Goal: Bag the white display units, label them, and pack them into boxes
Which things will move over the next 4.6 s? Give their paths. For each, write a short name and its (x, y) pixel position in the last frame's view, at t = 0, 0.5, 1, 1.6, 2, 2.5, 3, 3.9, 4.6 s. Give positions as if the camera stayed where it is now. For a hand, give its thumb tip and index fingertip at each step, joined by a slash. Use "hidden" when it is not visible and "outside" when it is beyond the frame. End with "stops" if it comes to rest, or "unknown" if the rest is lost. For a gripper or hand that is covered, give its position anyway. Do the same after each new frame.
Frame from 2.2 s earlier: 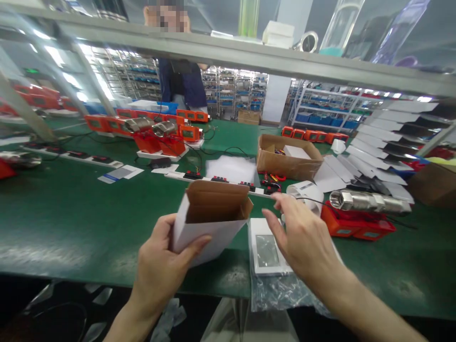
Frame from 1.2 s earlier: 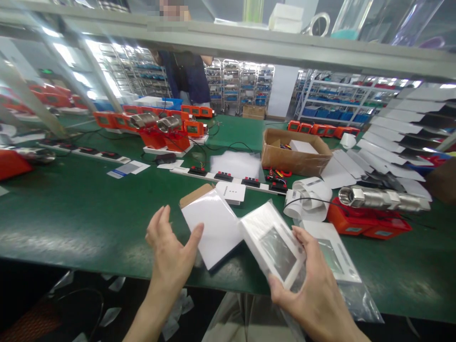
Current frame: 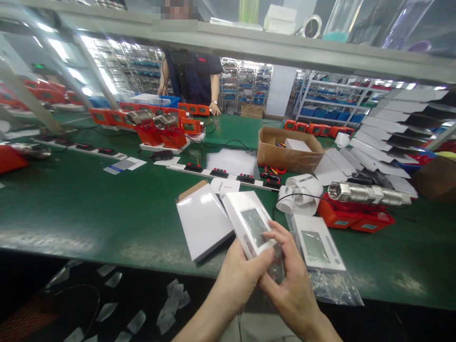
bagged white display unit: (252, 226) (273, 240) (274, 243) (266, 254) (266, 247) (267, 237) stops
curled white label strip: (302, 191) (302, 191) (302, 191) (302, 191) (302, 191) (305, 185) (309, 167) (303, 171) (296, 167)
left hand: (273, 249)/(269, 231) (249, 253)/(253, 253) (249, 254)/(254, 251) (248, 274)/(259, 249) unknown
right hand: (261, 266)/(265, 238) (290, 246)/(296, 217) (293, 247)/(294, 223) (287, 285)/(282, 240) (321, 192)/(315, 186) (310, 175)/(310, 175) (315, 157)/(313, 159) (305, 167)/(305, 165) (306, 175)/(307, 178)

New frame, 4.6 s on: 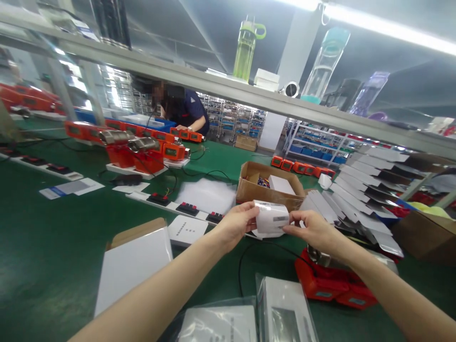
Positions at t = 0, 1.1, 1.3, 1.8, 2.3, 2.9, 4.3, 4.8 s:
white cardboard packing box: (134, 268) (134, 268) (134, 268) (134, 268) (134, 268) (134, 268) (135, 296) (9, 337)
curled white label strip: (271, 219) (273, 222) (273, 222) (271, 223) (269, 220) (271, 224) (271, 234) (271, 234)
small barcode sticker: hidden hidden hidden hidden hidden (276, 230) (195, 264) outside
left hand: (263, 208)/(268, 208) (269, 226)/(270, 213) (271, 227)/(271, 212) (269, 220)/(271, 216) (283, 223)/(282, 224) (276, 222)/(281, 223) (114, 275)/(92, 258) (0, 297)/(98, 264)
right hand: (283, 228)/(285, 231) (284, 232)/(291, 240) (284, 234)/(291, 241) (289, 224)/(288, 220) (279, 226)/(281, 225) (280, 227)/(280, 227) (201, 261)/(203, 264) outside

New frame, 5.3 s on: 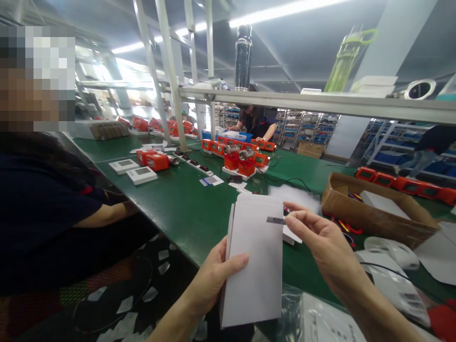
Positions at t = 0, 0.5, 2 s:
white cardboard packing box: (253, 261) (260, 273) (261, 273)
small barcode sticker: (276, 220) (265, 219) (265, 220)
left hand: (249, 255)/(250, 239) (257, 266)/(256, 244) (259, 271)/(253, 245)
right hand: (285, 218)/(285, 227) (274, 214)/(274, 220) (263, 217)/(281, 209)

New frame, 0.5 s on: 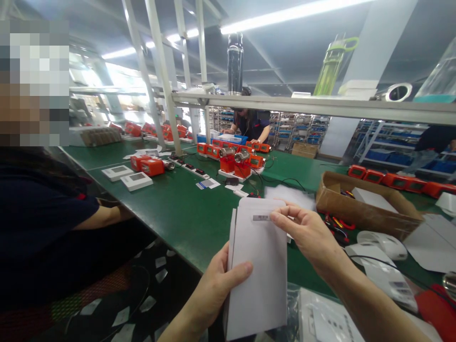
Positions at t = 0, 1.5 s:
right hand: (269, 213)/(269, 219) (259, 216)/(275, 208)

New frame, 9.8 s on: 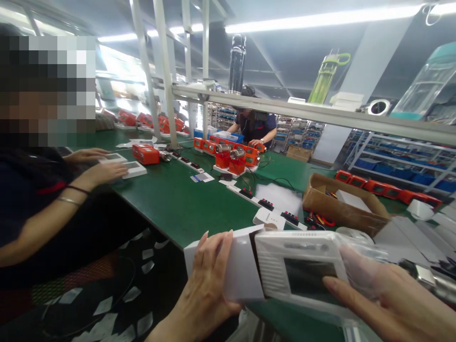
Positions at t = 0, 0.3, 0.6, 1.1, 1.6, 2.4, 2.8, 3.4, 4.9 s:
white cardboard packing box: (229, 266) (242, 269) (251, 265) (289, 252) (290, 246) (294, 244) (290, 246) (301, 246) (319, 252)
bagged white display unit: (303, 271) (282, 266) (273, 256) (280, 250) (275, 249) hidden hidden hidden hidden
left hand: (234, 284)/(232, 238) (239, 289)/(243, 244) (250, 284)/(248, 241) (273, 283)/(249, 233) (283, 268)/(255, 217) (299, 278)/(287, 233) (303, 278)/(270, 222) (317, 275)/(280, 215) unknown
right hand: (333, 279)/(332, 275) (291, 275)/(294, 266) (282, 279)/(275, 268) (301, 262)/(300, 231) (290, 263)/(285, 228) (291, 249)/(281, 218) (287, 256)/(277, 226) unknown

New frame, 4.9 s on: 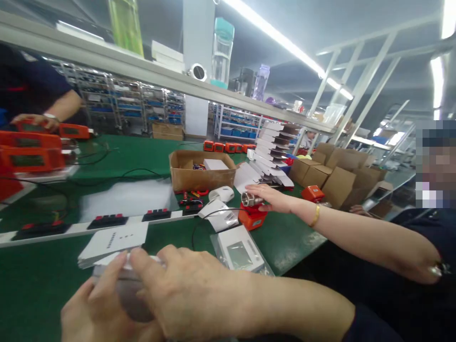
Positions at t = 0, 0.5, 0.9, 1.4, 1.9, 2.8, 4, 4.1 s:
white cardboard packing box: (132, 285) (186, 266) (304, 208) (299, 216) stops
bagged white display unit: (240, 251) (240, 251) (240, 251) (240, 251) (232, 281) (206, 301) (209, 288) (209, 288)
right hand: (139, 315)/(133, 259) (203, 277)/(201, 246) (308, 222)/(318, 217) (292, 255)/(298, 235) outside (231, 285)/(221, 271) (244, 211)/(241, 210) (243, 201)/(242, 199)

